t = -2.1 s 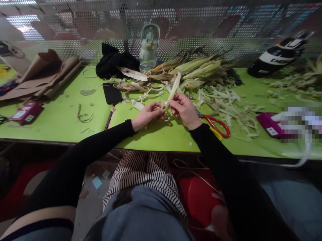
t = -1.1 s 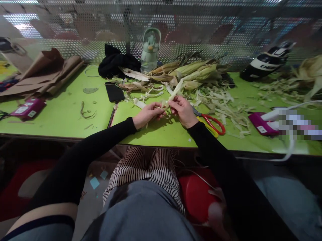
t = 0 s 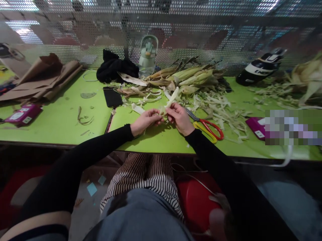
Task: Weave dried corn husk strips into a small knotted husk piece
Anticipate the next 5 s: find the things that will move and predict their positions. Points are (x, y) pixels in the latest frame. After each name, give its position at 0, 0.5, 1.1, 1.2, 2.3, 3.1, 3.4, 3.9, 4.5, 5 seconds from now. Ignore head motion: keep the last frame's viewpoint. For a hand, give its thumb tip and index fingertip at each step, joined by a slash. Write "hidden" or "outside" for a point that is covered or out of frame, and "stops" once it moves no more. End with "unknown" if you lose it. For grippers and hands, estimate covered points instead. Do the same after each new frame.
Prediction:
pale knotted corn husk strips: (166, 108) (166, 109) (165, 108) (166, 108) (163, 108) (160, 108) (159, 111) (160, 108) (157, 112) (161, 108)
left hand: (162, 116)/(161, 114) (164, 115)/(161, 114) (163, 114)/(161, 113) (163, 114)/(161, 113) (164, 116)/(166, 116) (164, 116)/(165, 116) (163, 116)/(164, 115) (164, 115)/(164, 116) (161, 106)/(164, 107) (162, 106)/(163, 108)
right hand: (164, 107)/(167, 110) (165, 106)/(169, 109) (165, 104)/(169, 107) (165, 104)/(169, 106) (164, 106)/(165, 105) (158, 108)/(160, 109) (158, 107)/(158, 110) (157, 109)/(158, 109) (157, 114)/(160, 109) (160, 99)/(163, 102)

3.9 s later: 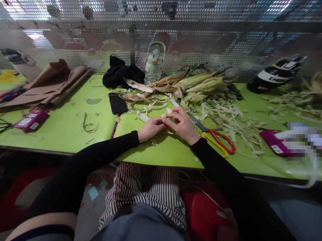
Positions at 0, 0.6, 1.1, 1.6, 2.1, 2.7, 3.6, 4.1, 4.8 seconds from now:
pale knotted corn husk strips: (166, 117) (163, 122) (167, 118) (170, 116) (167, 118) (162, 119) (166, 118) (166, 121) (173, 116)
left hand: (170, 124)/(170, 125) (167, 115)/(170, 117) (168, 115)/(169, 118) (168, 114)/(163, 116) (168, 118)/(164, 120) (163, 113)/(160, 114) (169, 120)/(168, 120) (174, 125)/(170, 127) (170, 114)/(169, 114)
right hand: (163, 119)/(163, 118) (163, 125)/(166, 119) (167, 110)/(170, 112) (169, 115)/(173, 116) (170, 114)/(168, 108) (165, 131)/(163, 131) (169, 112)/(172, 124) (164, 119)/(163, 119) (173, 114)/(172, 112)

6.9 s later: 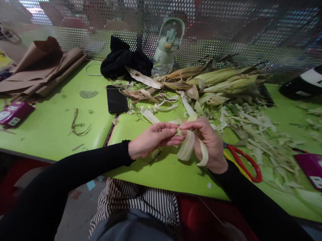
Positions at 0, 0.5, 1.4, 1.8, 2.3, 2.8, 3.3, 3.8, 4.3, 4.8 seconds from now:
pale knotted corn husk strips: (184, 135) (184, 134) (186, 128) (187, 127) (185, 126) (183, 133) (170, 135) (182, 135) (178, 136) (183, 135)
left hand: (174, 130)/(179, 128) (176, 126)/(175, 127) (179, 128)/(171, 126) (178, 129)/(170, 126) (173, 125)/(166, 122) (170, 122)/(163, 120) (172, 124)/(167, 123) (174, 126)/(172, 128) (175, 131)/(174, 126) (176, 135)/(178, 130)
right hand: (180, 132)/(181, 129) (182, 128)/(182, 126) (192, 128)/(188, 122) (191, 127)/(186, 124) (183, 130)/(178, 123) unknown

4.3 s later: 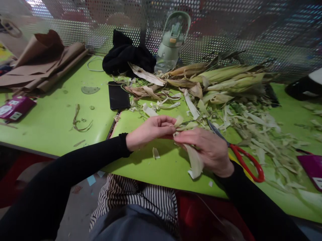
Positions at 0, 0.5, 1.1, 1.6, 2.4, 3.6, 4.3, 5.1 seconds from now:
pale knotted corn husk strips: (181, 135) (186, 133) (186, 133) (182, 125) (178, 125) (184, 129) (179, 130) (179, 130)
left hand: (178, 129)/(177, 124) (179, 133)/(181, 128) (182, 136)/(179, 129) (175, 124)/(170, 121) (172, 123)/(168, 123) (173, 121)/(168, 118) (172, 122)/(169, 120) (177, 122)/(173, 119)
right hand: (179, 140)/(174, 140) (186, 127)/(183, 128) (184, 128)/(184, 129) (196, 127)/(208, 104) (180, 126)/(181, 131) (197, 124)/(186, 132) (194, 149)/(182, 159) (185, 135)/(176, 131)

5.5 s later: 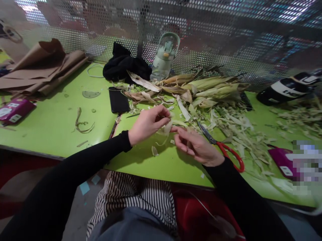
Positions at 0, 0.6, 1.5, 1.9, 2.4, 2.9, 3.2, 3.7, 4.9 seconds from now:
pale knotted corn husk strips: (169, 126) (172, 125) (173, 125) (176, 125) (175, 126) (175, 126) (175, 127) (176, 127) (172, 126)
left hand: (169, 119)/(168, 118) (167, 123)/(164, 122) (174, 119)/(172, 121) (175, 127)/(171, 129) (172, 127)/(169, 128) (174, 126)/(170, 126) (174, 126)/(170, 127) (174, 126)/(170, 127) (172, 126)/(169, 124)
right hand: (177, 130)/(167, 132) (180, 132)/(187, 139) (179, 107)/(175, 123) (180, 110)/(177, 112) (183, 113)/(179, 114) (179, 114)/(177, 117) (182, 111)/(180, 116) (183, 110)/(183, 113) (172, 128)/(171, 131)

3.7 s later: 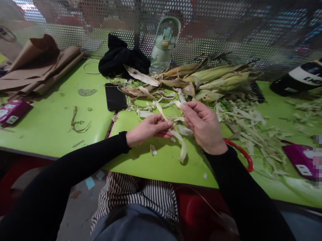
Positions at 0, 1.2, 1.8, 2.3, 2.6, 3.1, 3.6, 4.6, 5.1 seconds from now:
pale knotted corn husk strips: (175, 124) (171, 123) (174, 124) (173, 124) (170, 124) (175, 121) (172, 115) (168, 125) (172, 112)
left hand: (173, 123)/(169, 124) (171, 122)/(168, 121) (171, 121)/(170, 122) (170, 121)/(169, 123) (170, 125)/(169, 122) (169, 119)/(166, 120) (162, 111)/(159, 114) (168, 126)/(159, 132) (174, 118)/(173, 114)
right hand: (182, 105)/(183, 108) (169, 126)/(170, 128) (173, 125)/(176, 129) (174, 124)/(174, 125) (170, 125)/(171, 125) (169, 122)/(171, 122) (179, 115)/(182, 106) (176, 114)/(183, 113) (166, 120)/(172, 128)

